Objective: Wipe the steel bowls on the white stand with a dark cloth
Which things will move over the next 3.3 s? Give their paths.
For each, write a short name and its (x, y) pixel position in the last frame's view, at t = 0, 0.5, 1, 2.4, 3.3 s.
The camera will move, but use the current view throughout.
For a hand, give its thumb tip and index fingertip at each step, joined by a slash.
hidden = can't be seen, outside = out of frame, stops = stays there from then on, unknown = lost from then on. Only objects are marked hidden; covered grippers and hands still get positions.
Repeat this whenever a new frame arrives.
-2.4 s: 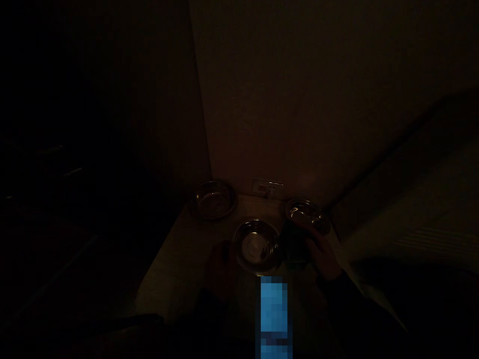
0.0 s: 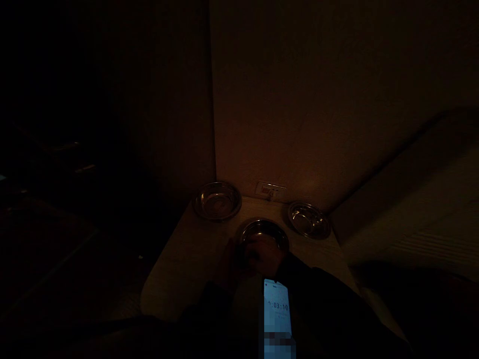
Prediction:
dark cloth: (245, 255) (246, 253) (273, 249) (244, 242) (271, 249)
right hand: (247, 257)/(241, 256) (250, 262)/(245, 258) (274, 268)/(269, 267) (245, 238)/(237, 229) (274, 248)/(265, 245)

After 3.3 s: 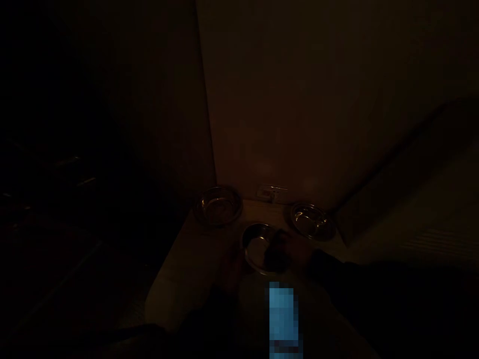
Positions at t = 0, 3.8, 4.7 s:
dark cloth: (276, 253) (255, 262) (263, 251)
right hand: (279, 253)/(270, 250) (259, 267)/(250, 264) (254, 253)/(245, 242)

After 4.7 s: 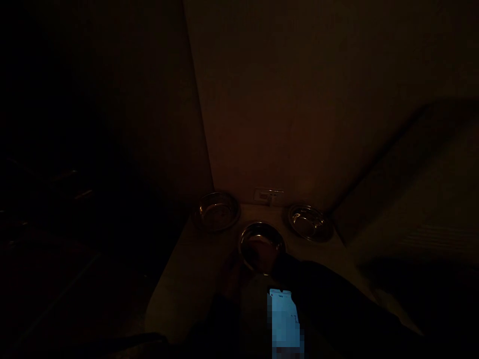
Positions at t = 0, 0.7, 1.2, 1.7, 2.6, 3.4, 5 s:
dark cloth: (263, 255) (253, 256) (249, 257) (232, 280) (243, 282) stops
steel bowl: (261, 248) (261, 243) (260, 239) (260, 239) (262, 236) (266, 242) (270, 248)
right hand: (254, 257)/(245, 246) (260, 261)/(248, 248) (253, 270)/(240, 258) (247, 303)/(234, 291) (286, 237)/(282, 237) (288, 252)/(286, 255) (320, 244)/(315, 244)

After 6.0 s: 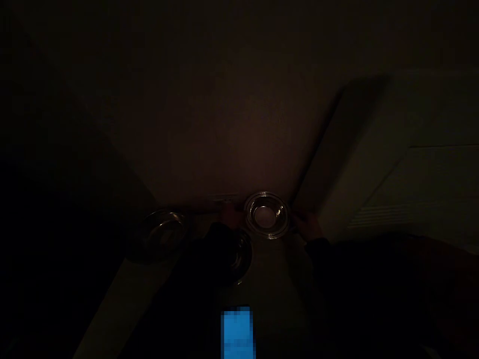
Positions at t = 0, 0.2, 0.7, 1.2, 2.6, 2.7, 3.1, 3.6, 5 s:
stack of steel bowls: (267, 215) (261, 214) (231, 246) (229, 255) (262, 231) (263, 229) (265, 222) (265, 221) (261, 219)
right hand: (289, 213)/(286, 213) (285, 212)/(281, 211) (257, 236)/(255, 242) (254, 246)/(254, 251) (285, 226)/(281, 223) (286, 225)/(282, 222) (286, 219)/(283, 217) (286, 218)/(283, 215) unknown

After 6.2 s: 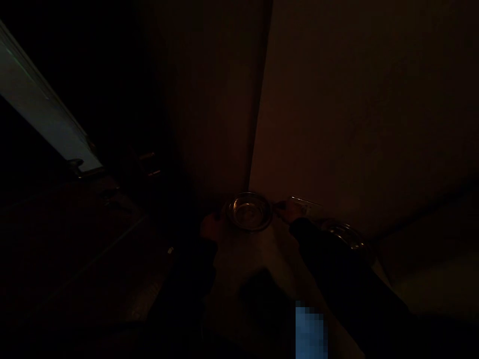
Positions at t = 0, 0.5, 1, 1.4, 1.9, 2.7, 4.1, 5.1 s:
dark cloth: (263, 299) (263, 299) (263, 299) (263, 299) (263, 299) (264, 298) (279, 256) (282, 260)
wide steel bowl: (250, 211) (250, 211) (249, 209) (254, 199) (292, 255) (301, 262) stops
left hand: (225, 214)/(224, 215) (230, 212)/(230, 215) (230, 207)/(231, 207) (228, 203)/(228, 199) (267, 223)/(268, 217) (254, 284)/(249, 275) (288, 276)/(280, 253) (288, 286)/(275, 246)

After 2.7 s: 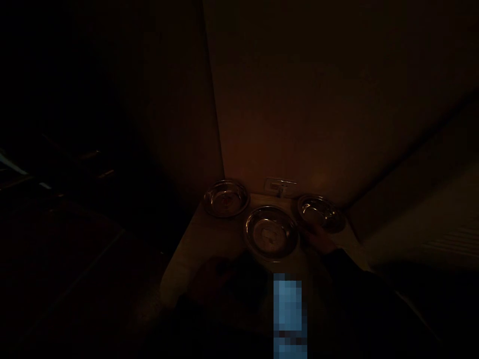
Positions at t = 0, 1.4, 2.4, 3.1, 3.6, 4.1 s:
dark cloth: (248, 278) (249, 237) (252, 241) (259, 251) (271, 245) (268, 231)
left hand: (233, 268)/(230, 260) (251, 256)/(248, 235) (254, 265)/(244, 229) (245, 258)/(239, 226) (245, 235)/(243, 228) (245, 225)/(250, 225)
right hand: (297, 226)/(294, 226) (260, 227)/(251, 217) (266, 229)/(260, 215) (269, 252)/(262, 222) (288, 238)/(278, 225) (261, 241)/(254, 239)

